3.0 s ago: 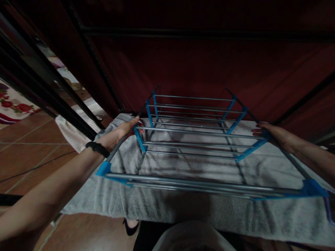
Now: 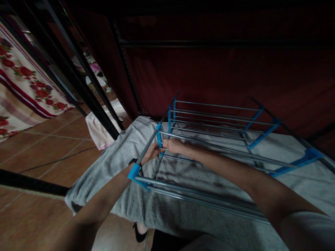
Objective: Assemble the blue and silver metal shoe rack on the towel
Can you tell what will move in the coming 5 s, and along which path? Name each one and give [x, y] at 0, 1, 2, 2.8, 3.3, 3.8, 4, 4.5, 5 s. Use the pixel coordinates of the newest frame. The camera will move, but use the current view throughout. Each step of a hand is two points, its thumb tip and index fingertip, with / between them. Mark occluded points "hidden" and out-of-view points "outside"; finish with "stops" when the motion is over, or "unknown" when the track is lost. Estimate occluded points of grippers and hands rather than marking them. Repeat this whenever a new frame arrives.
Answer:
right hand: [163, 146]/[164, 147] [163, 145]/[164, 146] [163, 147]/[163, 145] [333, 138]/[327, 140] [304, 144]/[291, 147] stops

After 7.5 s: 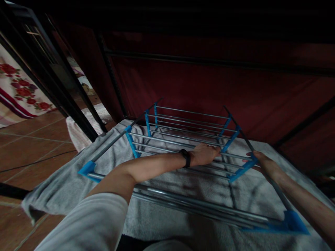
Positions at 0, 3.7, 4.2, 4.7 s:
left hand: [220, 157]/[216, 154] [140, 163]/[141, 160] stops
right hand: [252, 153]/[248, 155] [173, 170]/[170, 168] stops

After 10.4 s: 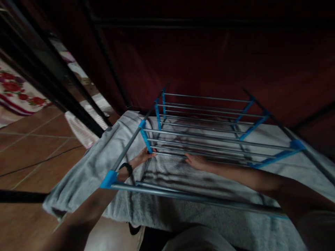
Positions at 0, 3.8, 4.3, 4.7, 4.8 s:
blue and silver metal shoe rack: [199, 144] [197, 139] [194, 140] stops
left hand: [157, 155]/[154, 153] [216, 167]/[224, 162] [228, 166]/[233, 165] stops
right hand: [187, 162]/[183, 160] [252, 170]/[249, 167] [250, 169]/[247, 164] stops

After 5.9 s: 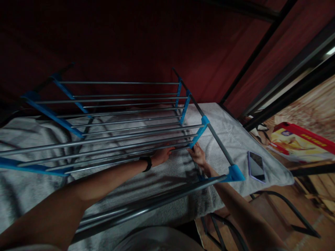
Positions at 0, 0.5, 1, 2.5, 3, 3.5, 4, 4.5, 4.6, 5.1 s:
blue and silver metal shoe rack: [133, 139] [132, 140] [132, 144] hidden [107, 157] [92, 176] [104, 171] [107, 168] stops
left hand: [170, 152]/[175, 149] [171, 152]/[175, 149] [170, 156]/[172, 154] [137, 180]/[143, 175] [115, 222]/[134, 189] [217, 199]/[218, 194] [220, 186]/[223, 188] [219, 184]/[223, 184] [219, 184]/[223, 185] [220, 185]/[223, 182]

